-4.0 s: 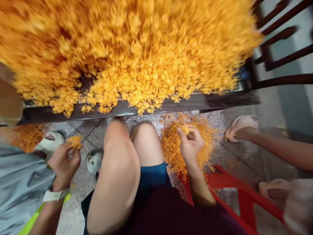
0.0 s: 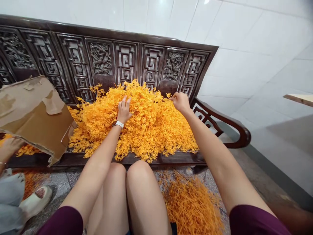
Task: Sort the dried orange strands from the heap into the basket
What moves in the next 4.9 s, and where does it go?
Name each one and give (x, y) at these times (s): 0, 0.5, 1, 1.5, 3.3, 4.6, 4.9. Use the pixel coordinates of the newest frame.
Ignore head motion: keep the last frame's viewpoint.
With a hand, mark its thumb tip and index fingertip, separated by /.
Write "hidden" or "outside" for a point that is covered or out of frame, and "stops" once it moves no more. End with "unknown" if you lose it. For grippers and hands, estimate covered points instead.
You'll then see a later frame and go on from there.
branched dried orange sprig: (169, 97) (209, 96) (213, 124) (178, 156) (160, 146) stops
right hand: (171, 98)/(172, 99) (218, 99)/(219, 101) (220, 110)/(219, 111) (183, 154)/(184, 156) (161, 146)/(163, 142) (163, 150)/(163, 148) (164, 148)/(166, 157)

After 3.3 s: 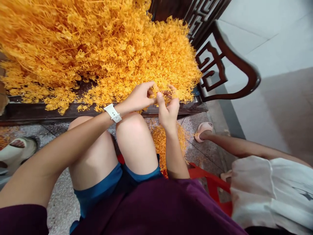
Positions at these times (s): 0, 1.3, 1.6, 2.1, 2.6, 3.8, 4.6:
branched dried orange sprig: (160, 93) (159, 94) (158, 93) (160, 102) (155, 106) (176, 79) (164, 81)
right hand: (162, 93)/(165, 88) (162, 99)/(162, 97) (165, 97)/(164, 108) (160, 102)/(163, 115) (163, 101)/(160, 114) (172, 73)/(176, 71) (193, 68)/(165, 69)

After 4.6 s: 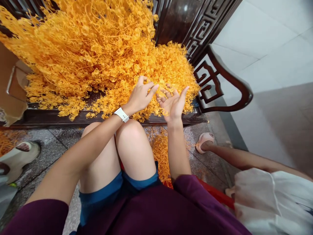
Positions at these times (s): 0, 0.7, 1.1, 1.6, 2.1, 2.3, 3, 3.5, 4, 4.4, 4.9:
branched dried orange sprig: (165, 95) (163, 91) (165, 89) (163, 92) (156, 93) (156, 93) (146, 90) (145, 86) (145, 84) (150, 84) (153, 82)
left hand: (160, 85)/(152, 93) (168, 94)/(160, 98) (168, 91)/(161, 98) (167, 91)/(164, 94) (158, 80)/(153, 88) (158, 81)/(152, 89) (149, 77)/(148, 85) (145, 65)/(153, 74) (147, 80)/(148, 74) (151, 81)/(150, 72) (152, 79)/(150, 78)
right hand: (190, 86)/(166, 85) (179, 82)/(165, 84) (179, 80)/(166, 90) (172, 75)/(163, 88) unknown

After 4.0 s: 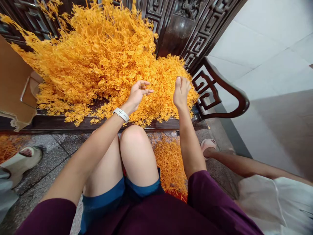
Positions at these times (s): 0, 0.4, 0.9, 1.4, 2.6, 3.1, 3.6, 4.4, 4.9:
branched dried orange sprig: (147, 93) (151, 93) (154, 91) (153, 94) (153, 95) (147, 92) (130, 81) (168, 48) (170, 85)
left hand: (148, 89)/(149, 84) (152, 90)/(152, 82) (153, 89)/(151, 88) (159, 91)/(155, 92) (155, 83)/(154, 93) (145, 75)/(140, 90) (126, 65)/(139, 77) (166, 59)/(163, 58) (166, 85)/(164, 87)
right hand: (179, 79)/(174, 80) (146, 96)/(150, 86) (158, 93)/(161, 90) (159, 87)/(156, 92) (160, 84)/(156, 93) (166, 84)/(159, 96) unknown

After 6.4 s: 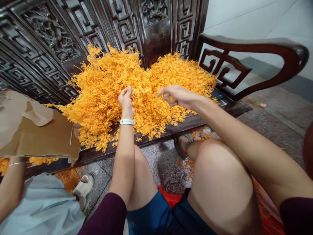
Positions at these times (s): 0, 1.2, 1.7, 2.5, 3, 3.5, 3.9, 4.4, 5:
branched dried orange sprig: (133, 91) (152, 89) (156, 91) (167, 97) (161, 99) (147, 96) (143, 91) (155, 94) (155, 93)
left hand: (130, 84)/(131, 89) (155, 89)/(149, 89) (154, 92)/(151, 90) (169, 102)/(162, 104) (162, 101)/(154, 106) (143, 93)/(136, 100) (142, 88)/(141, 90) (155, 96)/(154, 97) (153, 94)/(153, 93)
right hand: (162, 94)/(164, 97) (151, 90)/(153, 91) (160, 84)/(163, 88) (170, 72)/(168, 84) (166, 75)/(171, 87) (156, 89)/(164, 90) (159, 91)/(163, 100) (156, 89)/(160, 84) (163, 80)/(165, 82)

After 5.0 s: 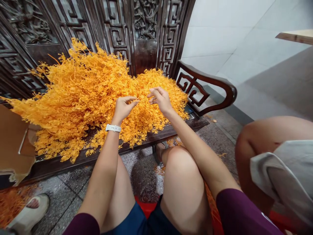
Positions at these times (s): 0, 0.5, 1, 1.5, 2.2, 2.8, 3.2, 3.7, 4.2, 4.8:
branched dried orange sprig: (140, 101) (142, 100) (135, 95) (116, 91) (133, 89) (141, 96) (145, 97) (139, 92) (136, 95) (132, 98)
left hand: (138, 101)/(139, 99) (137, 102)/(139, 101) (133, 92)/(135, 93) (117, 87)/(116, 90) (130, 84)/(130, 88) (143, 89)/(141, 92) (146, 94)/(145, 99) (142, 90)/(135, 101) unknown
right hand: (149, 90)/(150, 92) (148, 91)/(152, 94) (139, 94)/(148, 96) (127, 152)/(125, 150) (154, 91)/(155, 93) (140, 98)/(144, 98) (147, 89)/(149, 95) (140, 88)/(148, 101) (110, 99)/(121, 109) (135, 98)/(139, 99)

